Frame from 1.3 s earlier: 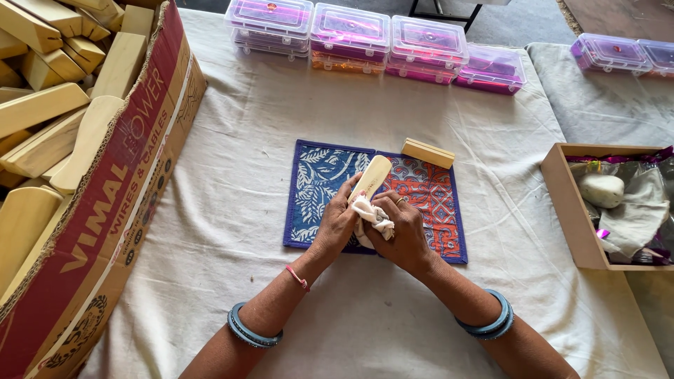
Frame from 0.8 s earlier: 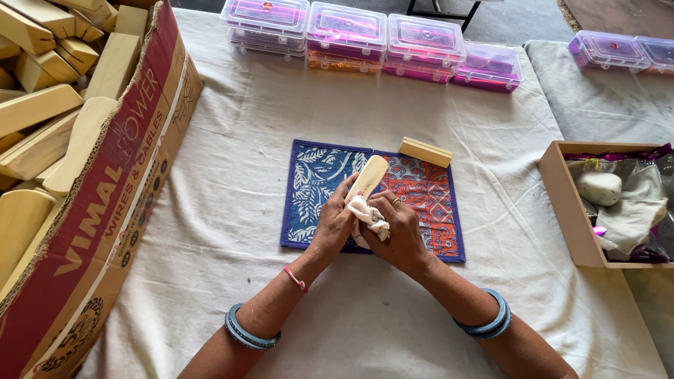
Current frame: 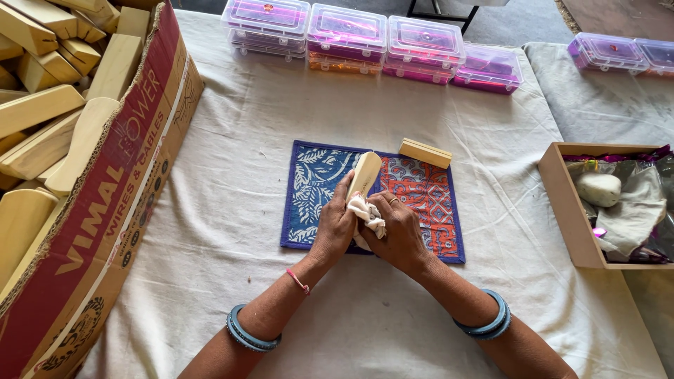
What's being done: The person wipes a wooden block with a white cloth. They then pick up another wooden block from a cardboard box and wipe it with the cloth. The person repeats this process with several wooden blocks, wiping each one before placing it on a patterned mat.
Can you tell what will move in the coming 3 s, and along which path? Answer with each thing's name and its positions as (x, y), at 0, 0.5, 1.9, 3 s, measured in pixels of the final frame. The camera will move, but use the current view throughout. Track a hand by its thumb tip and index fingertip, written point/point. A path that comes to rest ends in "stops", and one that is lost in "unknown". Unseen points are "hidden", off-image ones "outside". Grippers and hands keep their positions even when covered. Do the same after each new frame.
rounded wooden block: (363, 179) (354, 178) (366, 168) (367, 163)
white wiping cloth: (366, 217) (364, 218) (356, 228) (467, 207)
left hand: (355, 196)/(351, 170) (355, 195)/(340, 165) (341, 161)/(342, 157) (365, 213)/(363, 205)
right hand: (359, 224)/(366, 203) (358, 227)/(363, 204) (356, 235)/(366, 217) (456, 213)/(473, 197)

